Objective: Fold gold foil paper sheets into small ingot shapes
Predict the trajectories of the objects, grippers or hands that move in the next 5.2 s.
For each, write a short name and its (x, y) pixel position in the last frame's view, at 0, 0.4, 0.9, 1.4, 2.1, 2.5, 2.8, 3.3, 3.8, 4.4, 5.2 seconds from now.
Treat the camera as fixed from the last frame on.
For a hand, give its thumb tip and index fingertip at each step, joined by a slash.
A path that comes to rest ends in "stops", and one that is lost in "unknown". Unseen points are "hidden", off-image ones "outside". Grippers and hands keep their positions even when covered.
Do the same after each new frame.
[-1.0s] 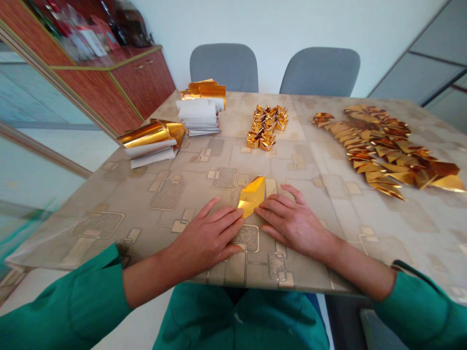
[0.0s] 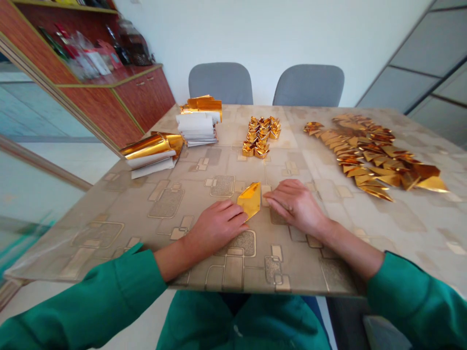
gold foil paper piece: (250, 200) (248, 205) (246, 207) (245, 210) (246, 210) (245, 211) (245, 210) (250, 209) (249, 212) (248, 207) (248, 207)
left hand: (246, 225)/(244, 220) (247, 224)/(245, 220) (233, 218)/(237, 218) (234, 222)/(237, 219) (234, 217)/(237, 215) (232, 212)/(235, 208) (233, 213)/(237, 207) (240, 215)/(241, 218) (238, 228)/(245, 226) (236, 228)/(248, 217) (236, 228)/(245, 218)
right hand: (266, 201)/(264, 202) (250, 201)/(246, 199) (255, 221)/(253, 208) (252, 205)/(250, 202) (255, 212)/(256, 208) (257, 212)/(257, 207) (259, 211)/(258, 208) (262, 206)/(266, 213) (263, 220)/(258, 219) (254, 204)/(256, 205) (251, 201)/(255, 203)

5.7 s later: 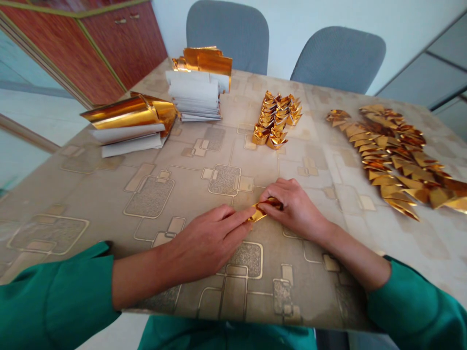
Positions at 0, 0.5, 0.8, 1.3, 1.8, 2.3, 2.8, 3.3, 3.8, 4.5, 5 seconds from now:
gold foil paper piece: (258, 212) (256, 212) (260, 210) (256, 213) (257, 210) (259, 209) (263, 208) (259, 209) (255, 206) (266, 204) (256, 178)
left hand: (239, 241)/(249, 233) (241, 240)/(251, 227) (242, 240)/(254, 223) (233, 252)/(251, 229) (242, 255)/(253, 224) (238, 255)/(255, 226) (234, 258)/(255, 227) (230, 259)/(255, 227) (253, 211)/(250, 203) (255, 202)/(255, 206) (257, 185)/(247, 182)
right hand: (259, 204)/(265, 208) (260, 204)/(266, 206) (256, 213)/(266, 206) (263, 208)/(266, 207) (261, 212)/(266, 208) (267, 195)/(265, 195) (277, 189)/(272, 187) (265, 205)/(265, 197) (264, 203)/(267, 202) (276, 198)/(275, 202) (286, 194)/(279, 192)

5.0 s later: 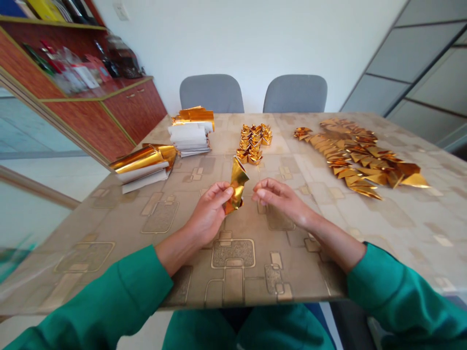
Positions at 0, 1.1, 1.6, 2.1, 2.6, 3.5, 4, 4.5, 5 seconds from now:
gold foil paper piece: (236, 186) (238, 196) (238, 199) (236, 198) (237, 190) (243, 197) (235, 193) stops
left hand: (237, 190)/(231, 190) (236, 197)/(232, 195) (237, 199)/(235, 197) (237, 200)/(234, 198) (242, 202)/(235, 202) (249, 207)/(241, 208) (241, 201)/(239, 198) (244, 202)/(237, 204) (241, 202)/(236, 200)
right hand: (258, 193)/(257, 194) (255, 204)/(246, 189) (251, 213)/(243, 209) (248, 214)/(241, 210) (248, 197)/(256, 207) (247, 207)/(254, 210) (248, 204)/(252, 204) (249, 203)/(255, 207) (246, 203)/(253, 210)

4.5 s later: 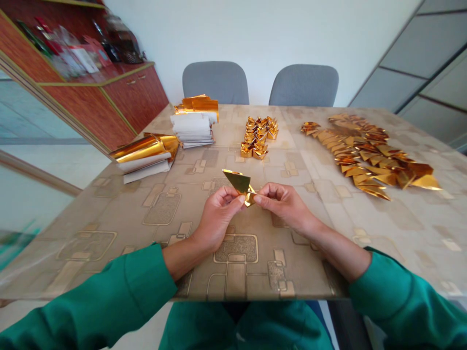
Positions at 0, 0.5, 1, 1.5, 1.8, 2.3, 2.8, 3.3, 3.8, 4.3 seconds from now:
left hand: (249, 197)/(241, 199) (246, 196)/(240, 195) (245, 196)/(239, 196) (247, 197)/(241, 197) (248, 198)/(238, 194) (247, 199)/(236, 194) (245, 197)/(231, 197) (247, 198)/(236, 196) (245, 196)/(240, 185) (247, 197)/(241, 188)
right hand: (254, 198)/(259, 203) (251, 198)/(257, 205) (249, 202)/(256, 208) (254, 195)/(264, 206) (259, 189)/(263, 207) (250, 202)/(257, 210) (258, 192)/(262, 208) (255, 197)/(262, 204) stops

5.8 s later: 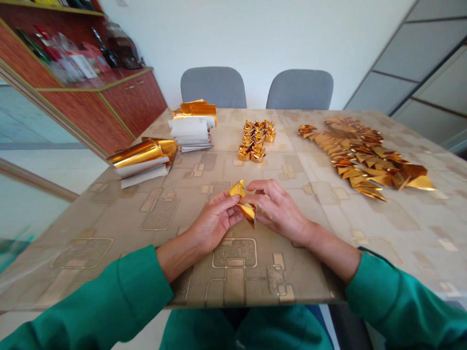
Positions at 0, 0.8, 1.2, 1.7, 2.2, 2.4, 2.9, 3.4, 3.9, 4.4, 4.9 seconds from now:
left hand: (242, 198)/(239, 195) (248, 205)/(237, 208) (246, 200)/(239, 202) (247, 201)/(240, 202) (249, 204)/(241, 203) stops
right hand: (251, 209)/(242, 202) (250, 221)/(249, 221) (250, 205)/(255, 208) (251, 201)/(255, 203) (252, 201)/(257, 201) (251, 204)/(257, 206) (252, 206)/(255, 204) (254, 202)/(255, 205) (251, 204)/(252, 207) (252, 203)/(257, 191) (249, 204)/(256, 205)

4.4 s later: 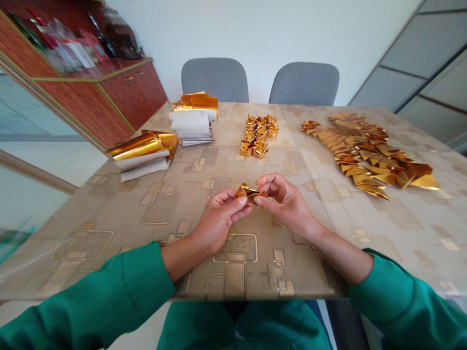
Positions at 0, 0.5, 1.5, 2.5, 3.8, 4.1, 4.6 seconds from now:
right hand: (254, 198)/(259, 187) (251, 199)/(257, 201) (252, 200)/(257, 205) (257, 199)/(259, 195) (256, 198)/(255, 200) (256, 199)/(254, 200) (253, 201)/(259, 195)

